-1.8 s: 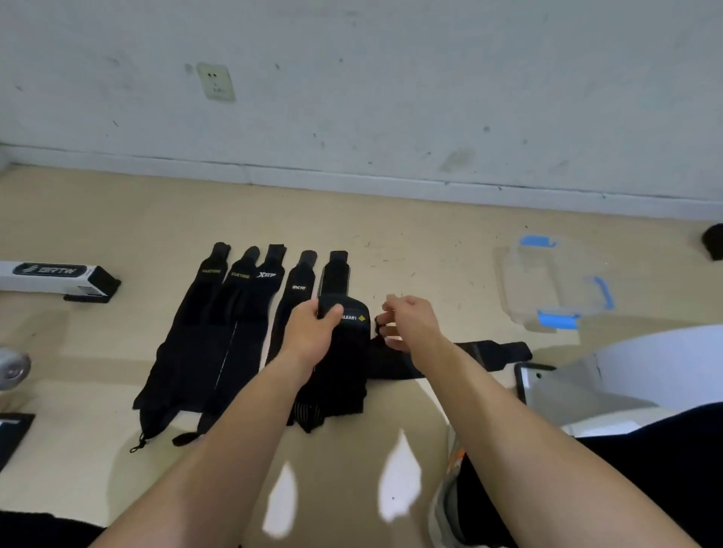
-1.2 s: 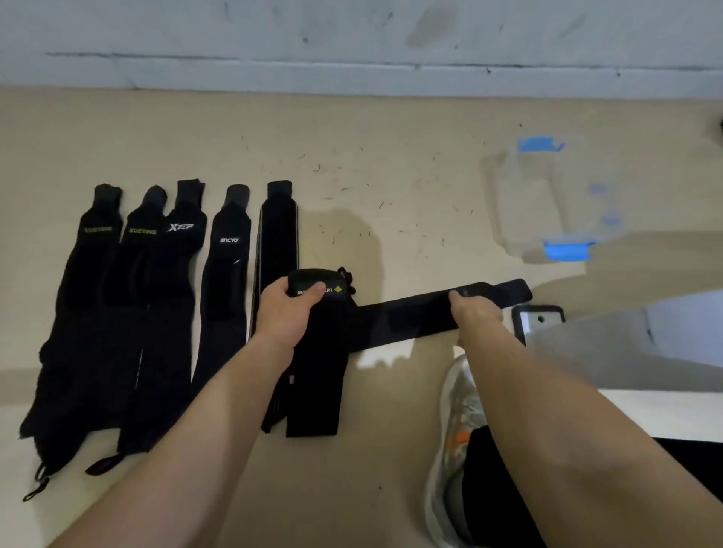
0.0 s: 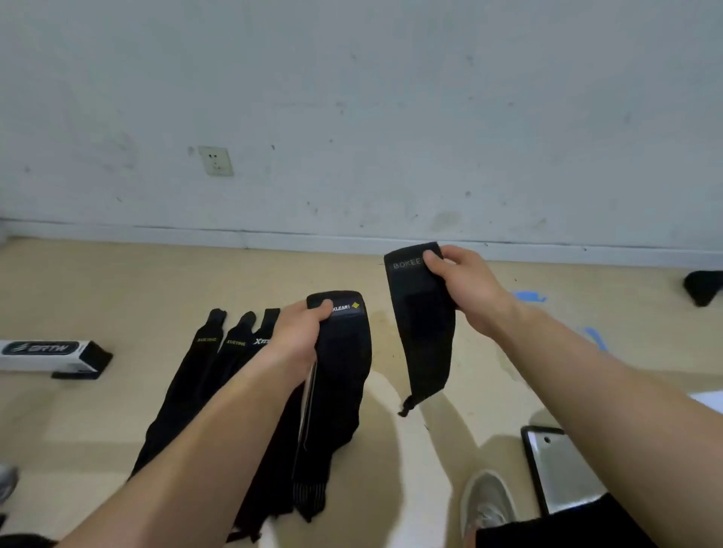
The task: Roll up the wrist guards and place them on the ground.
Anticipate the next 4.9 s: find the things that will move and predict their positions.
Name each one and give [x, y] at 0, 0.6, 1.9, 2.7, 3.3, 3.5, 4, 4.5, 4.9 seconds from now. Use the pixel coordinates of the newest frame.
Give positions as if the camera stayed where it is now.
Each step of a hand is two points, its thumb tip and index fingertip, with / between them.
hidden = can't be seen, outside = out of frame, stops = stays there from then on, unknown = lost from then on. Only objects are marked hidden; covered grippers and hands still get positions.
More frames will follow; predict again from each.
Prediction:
black wrist guard with yellow logo: [339, 373] [339, 386] [343, 361] [329, 338] [325, 332] [331, 306] [363, 283] [340, 369] [346, 345]
black BOKER wrist guard: [423, 316] [352, 339] [347, 326] [330, 319] [323, 320] [331, 306] [365, 285] [339, 371] [343, 351]
left hand: [331, 304]/[340, 307] [319, 251]/[353, 258] [314, 262]/[314, 269] [313, 244]/[303, 251] [325, 239]/[321, 239] [327, 253]/[313, 229] [346, 333]/[353, 324] [359, 358]/[356, 339] [322, 347]/[308, 359]
right hand: [425, 252]/[416, 258] [365, 268]/[379, 269] [346, 261]/[333, 275] [314, 301]/[328, 256] [322, 273]/[320, 247] [363, 225]/[349, 229] [423, 195]/[411, 203] [332, 324]/[314, 319] [374, 305]/[373, 314]

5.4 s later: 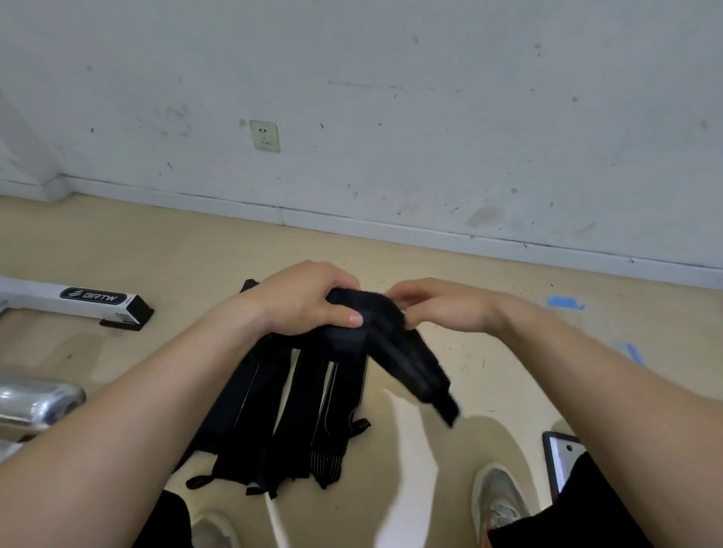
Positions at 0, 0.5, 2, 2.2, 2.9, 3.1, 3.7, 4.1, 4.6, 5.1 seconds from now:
black wrist guard with yellow logo: [373, 325] [364, 322] [372, 313] [371, 316] [371, 324] [366, 327] [380, 326] [388, 327] [394, 336] [380, 336]
black BOKER wrist guard: [376, 328] [367, 324] [374, 315] [374, 318] [373, 326] [368, 329] [383, 328] [391, 329] [396, 338] [383, 339]
left hand: [360, 319]/[346, 318] [361, 278]/[320, 223] [355, 241]/[358, 239] [356, 237]/[362, 246] [352, 237]/[349, 227] [348, 238]/[328, 221] [346, 237]/[333, 208] [340, 249]/[321, 233] [360, 265]/[368, 253] [358, 260]/[381, 232]
right hand: [402, 326]/[384, 321] [366, 283]/[359, 287] [377, 229]/[378, 244] [382, 233]/[378, 222] [379, 243]/[378, 238] [372, 245]/[369, 235] [380, 245]/[375, 244] [390, 239]/[386, 238] [384, 239]/[387, 245] [389, 237]/[390, 240]

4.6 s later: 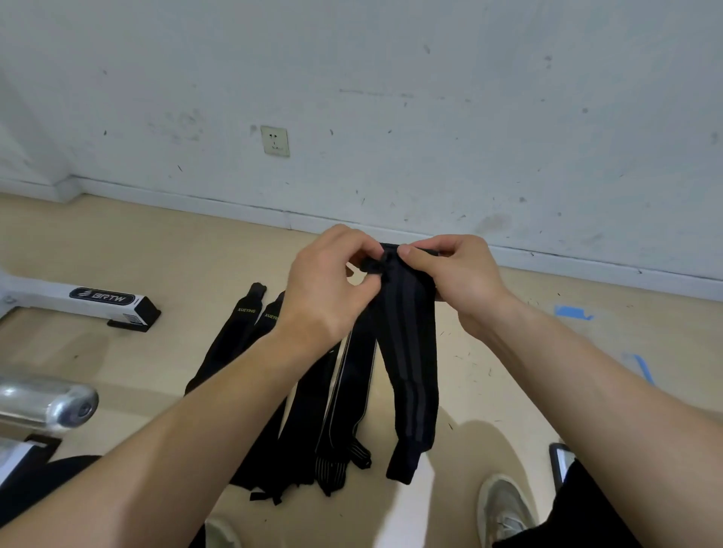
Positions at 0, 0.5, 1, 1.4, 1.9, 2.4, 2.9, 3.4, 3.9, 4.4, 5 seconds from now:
black wrist guard with yellow logo: [407, 345] [393, 345] [385, 346] [381, 357] [377, 348] [378, 350] [383, 344] [382, 343] [377, 345] [377, 351] [378, 355]
black BOKER wrist guard: [409, 347] [396, 347] [387, 349] [384, 360] [379, 350] [381, 352] [385, 346] [384, 345] [379, 347] [379, 354] [380, 357]
left hand: [374, 273]/[383, 261] [372, 267]/[396, 240] [387, 280]/[382, 269] [389, 284]/[371, 259] [376, 259]/[374, 258] [374, 256]/[375, 254] [375, 257]/[377, 250] [376, 257]/[377, 244] [370, 259]/[381, 254] [374, 281]/[382, 261] [382, 275]/[383, 273]
right hand: [398, 248]/[401, 253] [404, 245]/[405, 248] [397, 274]/[384, 268] [383, 278]/[380, 268] [390, 270]/[388, 248] [386, 263]/[391, 260] [390, 262]/[393, 246] [391, 260]/[390, 249] [393, 269]/[392, 259] [389, 282]/[388, 267] [393, 285]/[394, 268]

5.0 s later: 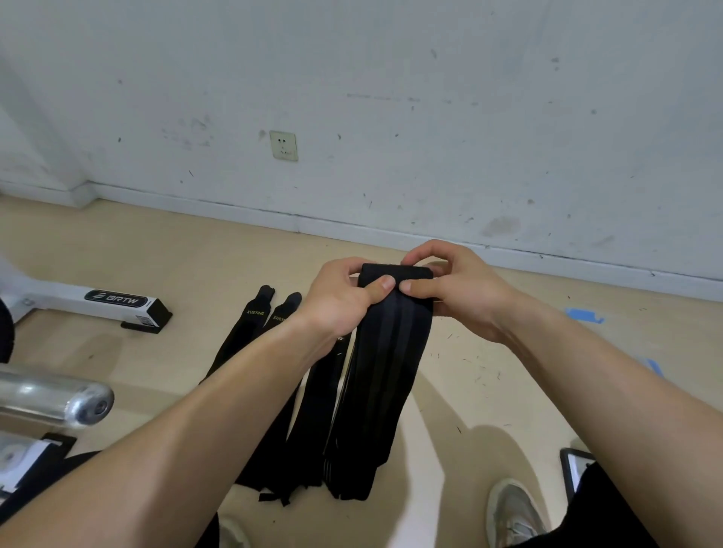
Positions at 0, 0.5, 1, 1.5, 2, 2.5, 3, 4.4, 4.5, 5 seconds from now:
black wrist guard with yellow logo: [386, 356] [397, 356] [385, 367] [406, 352] [383, 348] [399, 348] [386, 352] [391, 341] [391, 329] [379, 344]
black BOKER wrist guard: [389, 358] [399, 358] [388, 369] [409, 355] [385, 351] [401, 350] [388, 354] [393, 343] [393, 332] [381, 346]
left hand: [390, 277]/[391, 274] [394, 276]/[405, 282] [390, 288]/[394, 280] [399, 273]/[406, 282] [393, 279]/[387, 265] [394, 284]/[397, 287] [382, 272]/[378, 276] [385, 260]/[393, 277] [369, 255]/[378, 269] [374, 258]/[364, 241]
right hand: [401, 287]/[402, 270] [400, 276]/[404, 271] [399, 277]/[392, 289] [401, 269]/[405, 265] [404, 263]/[393, 268] [406, 277]/[405, 266] [394, 290]/[389, 296] [394, 251]/[386, 273] [389, 262]/[386, 287] [392, 265]/[387, 289]

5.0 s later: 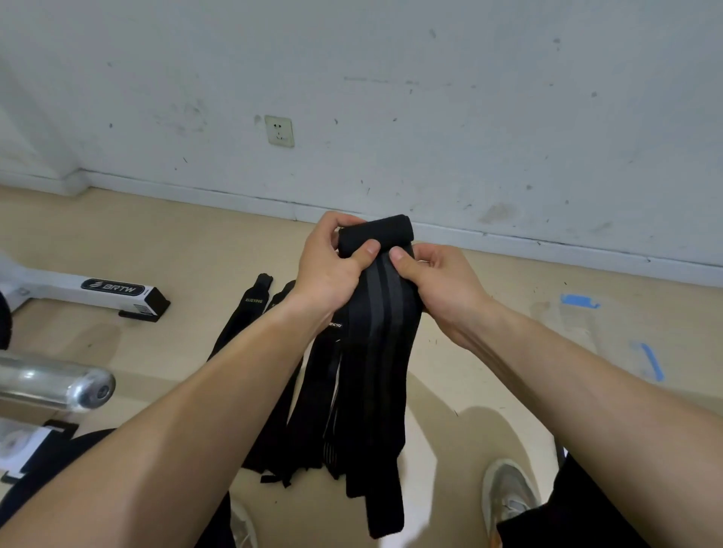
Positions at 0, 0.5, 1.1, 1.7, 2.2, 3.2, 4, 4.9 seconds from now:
black wrist guard with yellow logo: [378, 328] [398, 315] [395, 321] [381, 324] [388, 316] [381, 322] [388, 332] [387, 329]
black BOKER wrist guard: [381, 330] [400, 318] [397, 324] [383, 327] [391, 318] [383, 325] [390, 334] [389, 331]
left hand: [373, 242]/[363, 225] [387, 263]/[384, 240] [388, 245]/[394, 250] [373, 247]/[372, 245] [392, 268]/[385, 245] [394, 241]/[399, 267] [389, 271]/[379, 246] [385, 242]/[390, 262]
right hand: [392, 249]/[387, 273] [395, 223]/[388, 259] [400, 227]/[398, 270] [382, 266]/[378, 279] [400, 237]/[380, 263] [396, 253]/[404, 254] [401, 242]/[386, 263] [394, 258]/[399, 253]

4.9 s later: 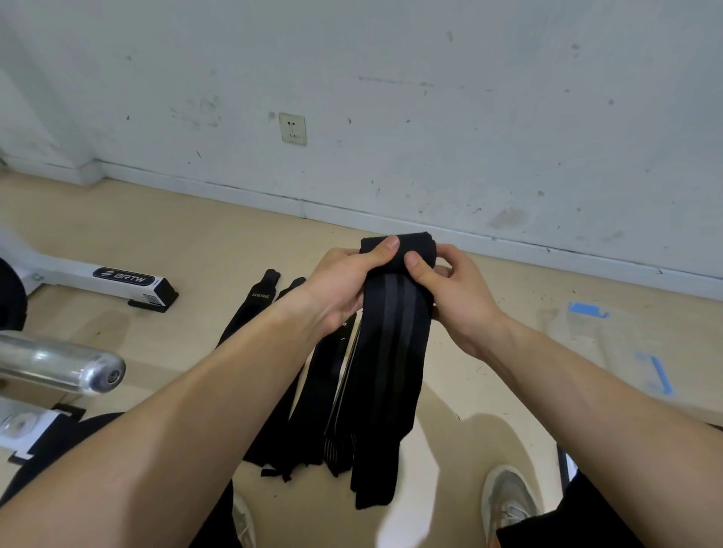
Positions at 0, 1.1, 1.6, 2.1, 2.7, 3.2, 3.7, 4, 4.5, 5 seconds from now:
black wrist guard with yellow logo: [394, 328] [400, 321] [401, 324] [395, 316] [394, 314] [397, 308] [390, 303] [393, 308] [400, 306] [390, 307]
black BOKER wrist guard: [396, 330] [402, 323] [403, 326] [398, 318] [397, 316] [400, 310] [392, 305] [395, 311] [403, 309] [392, 309]
left hand: [396, 241]/[400, 260] [398, 264]/[387, 229] [395, 248]/[397, 255] [384, 243]/[376, 237] [391, 260]/[383, 227] [397, 260]/[391, 254] [389, 250]/[385, 246] [391, 264]/[382, 245] [396, 270]/[389, 244] [391, 261]/[379, 244]
right hand: [405, 257]/[409, 252] [409, 226]/[385, 258] [405, 249]/[389, 267] [387, 283]/[387, 278] [400, 235]/[384, 258] [406, 245]/[389, 258] [400, 242]/[387, 248] [402, 244]/[391, 248] [406, 260]/[400, 241] [399, 256]/[386, 252]

